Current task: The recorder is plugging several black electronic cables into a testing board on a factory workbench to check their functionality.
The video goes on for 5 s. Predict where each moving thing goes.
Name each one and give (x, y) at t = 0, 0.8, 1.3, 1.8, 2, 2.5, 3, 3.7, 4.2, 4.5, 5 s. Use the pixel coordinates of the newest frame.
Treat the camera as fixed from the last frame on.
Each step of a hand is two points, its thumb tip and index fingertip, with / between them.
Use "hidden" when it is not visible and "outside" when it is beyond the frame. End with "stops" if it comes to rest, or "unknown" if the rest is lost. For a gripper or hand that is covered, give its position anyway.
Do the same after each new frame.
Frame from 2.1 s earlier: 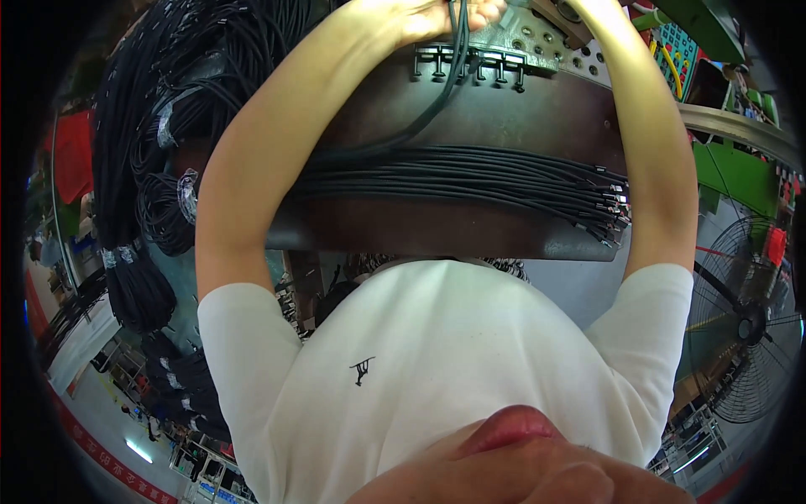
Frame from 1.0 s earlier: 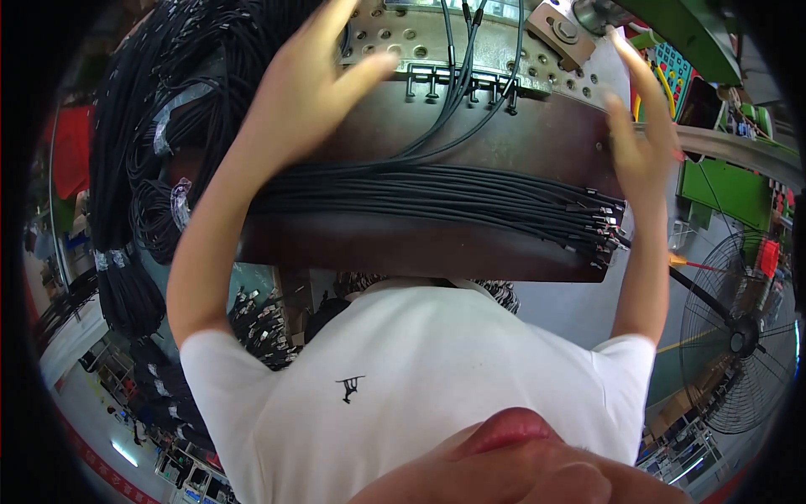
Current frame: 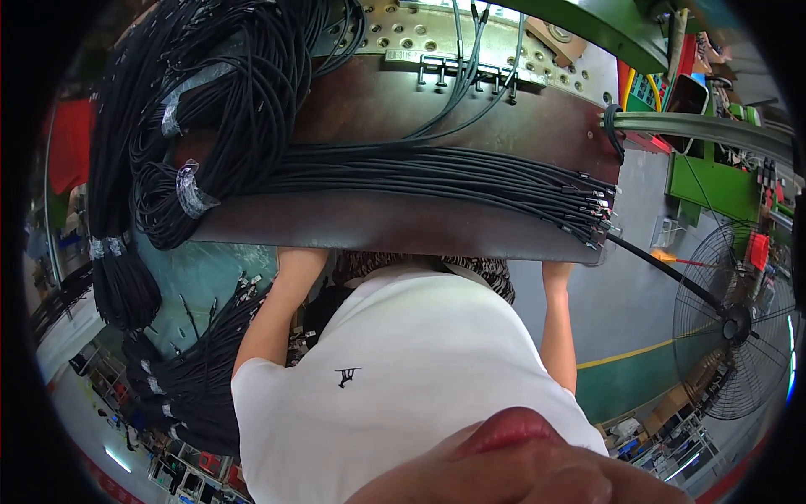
slotted metal fixture bar: (466, 67) (454, 64) (495, 88) (496, 94) (496, 94) (496, 94) (496, 94) (481, 151) (478, 152) (480, 161) (480, 161)
bunch of four black cables: (441, 126) (441, 126) (404, 87) (442, 117) stops
bunch of four black cables: hidden hidden hidden (406, 150) (421, 153) (560, 196) (446, 204) (432, 242) (439, 242) (444, 246) (463, 250)
black branched plastic runner: (467, 76) (461, 70) (498, 55) hidden hidden hidden hidden hidden hidden hidden hidden
left hand: (323, 224)/(320, 214) (502, 189)/(485, 131) (431, 95)/(423, 66) (387, 155)/(391, 136) (395, 155)/(391, 141) (587, 213)/(577, 226) (466, 181)/(484, 196) (438, 192)/(456, 218) (440, 188)/(457, 214) (450, 179)/(463, 211) (483, 208)/(480, 242)
right hand: (546, 236)/(547, 229) (469, 81)/(479, 32) (521, 65)/(522, 40) (649, 190)/(656, 177) (538, 243)/(534, 229) (642, 215)/(628, 184) (509, 148)/(499, 122) (468, 149)/(466, 140) (463, 141)/(461, 131) (483, 164)/(471, 153) (519, 153)/(503, 132)

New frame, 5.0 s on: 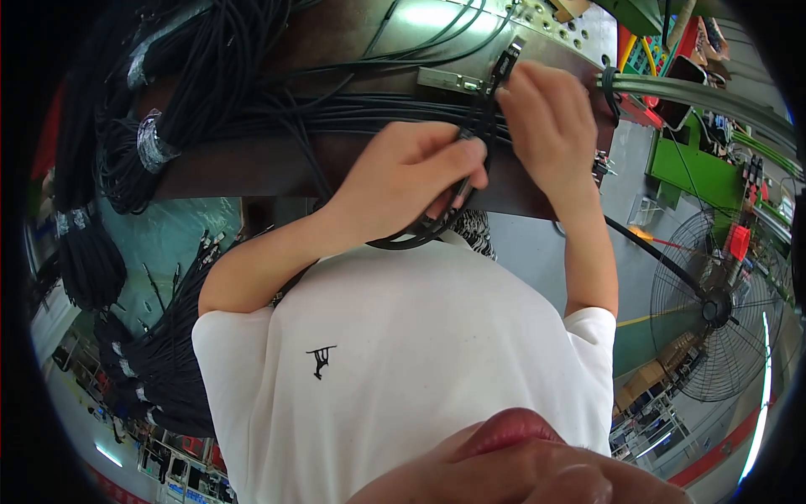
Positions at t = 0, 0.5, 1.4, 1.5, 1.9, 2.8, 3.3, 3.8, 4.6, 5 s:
bunch of four black cables: (435, 50) (435, 50) (435, 50) (435, 50) (435, 50) (435, 50) (435, 50) (435, 50) (449, 32) (462, 32)
bunch of four black cables: (451, 195) (452, 205) (464, 193) (464, 191) (489, 197) (500, 205) (504, 214) (481, 210) (476, 206) (476, 206)
left hand: (477, 148)/(470, 187) (477, 170)/(483, 212) (486, 170)/(488, 202) (493, 176)/(489, 205) (507, 186)/(498, 215) (522, 188)/(502, 221) (534, 146)/(544, 122) (444, 87)/(466, 69) outside outside
right hand: (516, 98)/(502, 71) (501, 98)/(503, 89) (506, 98)/(511, 87) (529, 100)/(515, 87) (536, 106)/(547, 96) (562, 94)/(566, 81) (548, 118)/(550, 110) (549, 117)/(553, 110) outside outside

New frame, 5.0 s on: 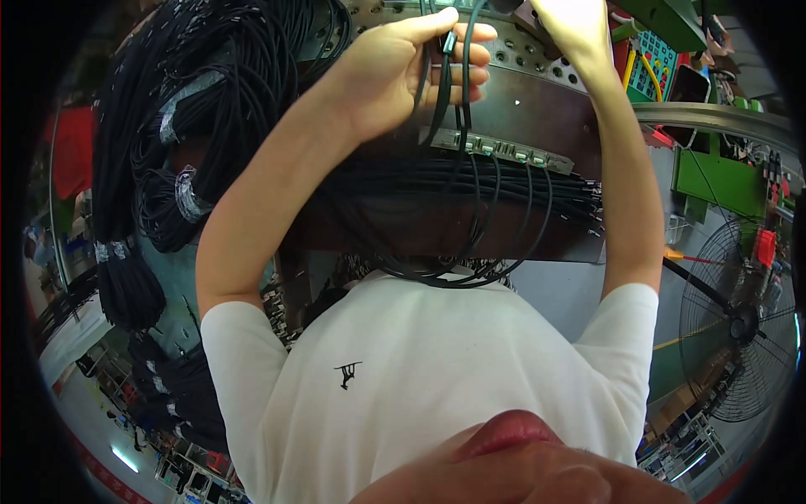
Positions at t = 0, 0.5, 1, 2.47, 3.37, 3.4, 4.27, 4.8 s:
slotted metal fixture bar: (497, 149) (497, 149) (455, 42) hidden hidden hidden hidden hidden
slotted metal fixture bar: hidden (457, 40) hidden (476, 50) (476, 50) (476, 50) (471, 51) (508, 63)
bunch of four black cables: (476, 256) (476, 256) (478, 183) (454, 121) stops
black branched plastic runner: hidden (458, 50) (463, 60) (463, 60) (463, 60) (463, 60) (463, 60) (643, 171)
left hand: (448, 13)/(480, 38) (117, 96)/(162, 78) (500, 152)/(506, 193) outside (325, 230)/(323, 218) (325, 229)/(323, 217) (511, 271)/(543, 208) (401, 167)/(405, 143)
right hand: outside (491, 48)/(491, 28) (492, 57)/(484, 40) outside (541, 244)/(543, 237) (542, 244)/(544, 236) (526, 106)/(526, 85) (639, 192)/(646, 187)

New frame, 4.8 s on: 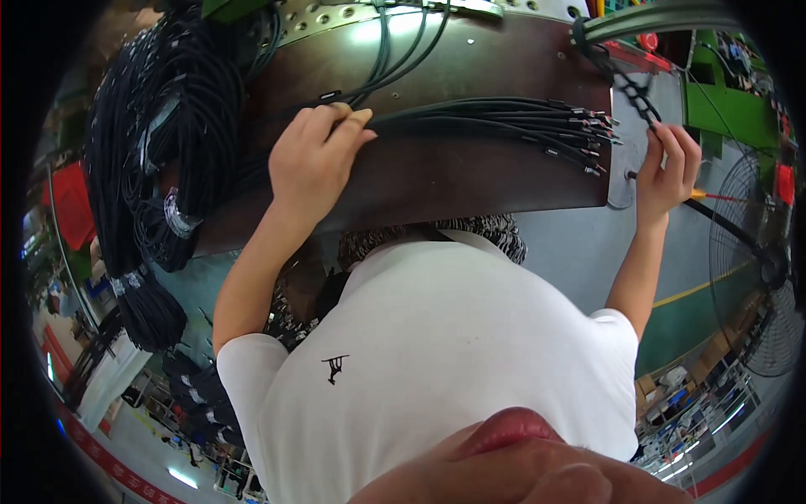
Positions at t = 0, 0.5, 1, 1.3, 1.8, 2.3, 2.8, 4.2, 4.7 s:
slotted metal fixture bar: (426, 4) (426, 4) outside (454, 78) (463, 101) (450, 106) (458, 93) (463, 100) (469, 100)
bunch of four black cables: (371, 123) (492, 123) (468, 176) (441, 182) (426, 197) (424, 206) (424, 211) (486, 192) (465, 203)
left hand: (365, 140)/(361, 115) (517, 144)/(485, 153) (497, 150)/(518, 148) (451, 149)/(481, 153) (403, 153)/(431, 131) (419, 135)/(454, 155) (380, 135)/(420, 118) (514, 178)/(503, 213) outside
right hand: (638, 121)/(644, 114) (541, 180)/(536, 163) (449, 13)/(454, 10) (487, 71)/(473, 52) (462, 107)/(462, 99) (464, 123)/(456, 108) (478, 98)/(486, 89) (536, 110)/(526, 96) (542, 81)/(526, 62)

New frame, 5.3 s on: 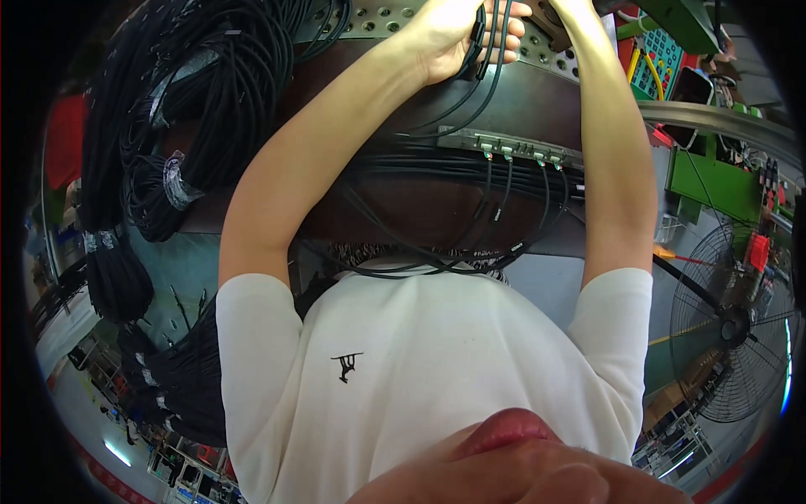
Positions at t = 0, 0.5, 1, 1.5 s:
slotted metal fixture bar: hidden (493, 23) (468, 70) (468, 70)
bunch of four black cables: (485, 239) (485, 239) (474, 246) (412, 102)
black branched plastic runner: hidden (489, 31) (460, 81) (460, 81)
left hand: outside/(517, 11) (222, 73)/(214, 115) (359, 124)/(377, 150) outside
right hand: outside (534, 42)/(537, 38) (526, 155)/(527, 132) outside

